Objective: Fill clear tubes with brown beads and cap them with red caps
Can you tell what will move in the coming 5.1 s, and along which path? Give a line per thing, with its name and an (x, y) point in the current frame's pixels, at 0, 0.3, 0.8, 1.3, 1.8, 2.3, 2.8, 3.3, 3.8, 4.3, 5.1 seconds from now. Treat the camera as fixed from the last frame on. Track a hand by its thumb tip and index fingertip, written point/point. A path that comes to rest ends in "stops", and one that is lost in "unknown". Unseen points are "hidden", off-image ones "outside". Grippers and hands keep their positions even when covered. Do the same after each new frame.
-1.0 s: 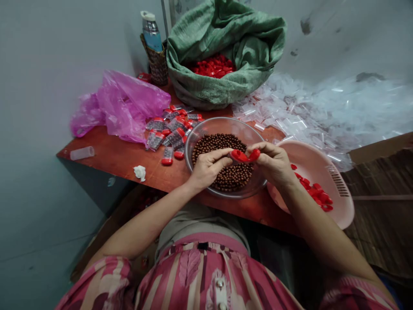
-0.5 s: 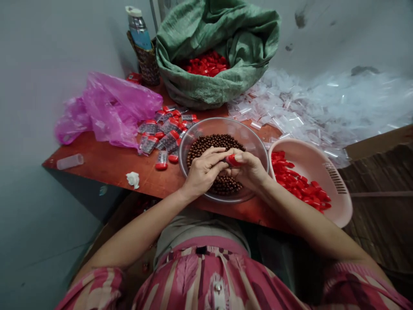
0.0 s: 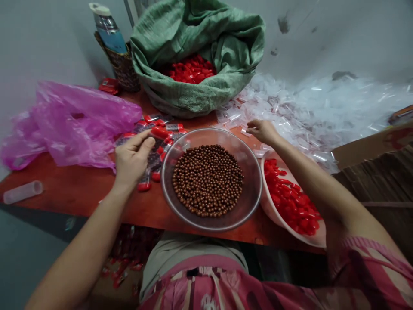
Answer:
clear plastic tube: (247, 132) (242, 131) (221, 148) (207, 170) (184, 172) (208, 175) (221, 179) (226, 193) (230, 203) (227, 195) (222, 188)
left hand: (155, 140)/(153, 129) (159, 141)/(157, 132) (209, 166)/(210, 150) (198, 174)/(203, 167) (184, 171)/(188, 161) (208, 179)/(209, 160) (216, 181)/(221, 169) (225, 200)/(230, 192) (229, 208)/(233, 199) (228, 200)/(228, 189) (226, 185)/(228, 178)
right hand: (245, 131)/(245, 127) (243, 132)/(243, 130) (222, 151)/(227, 138) (217, 171)/(207, 160) (202, 190)/(190, 185) (212, 189)/(212, 174) (237, 182)/(231, 168) (233, 200)/(223, 190) (239, 212)/(240, 210) (255, 202)/(249, 194) unknown

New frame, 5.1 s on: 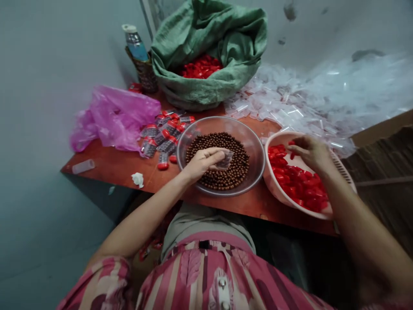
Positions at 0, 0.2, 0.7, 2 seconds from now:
red plastic cap: hidden (249, 151) (227, 160) (226, 156)
left hand: (226, 153)/(230, 153) (229, 163)/(232, 156) (225, 165)/(231, 160) (223, 159)/(230, 153)

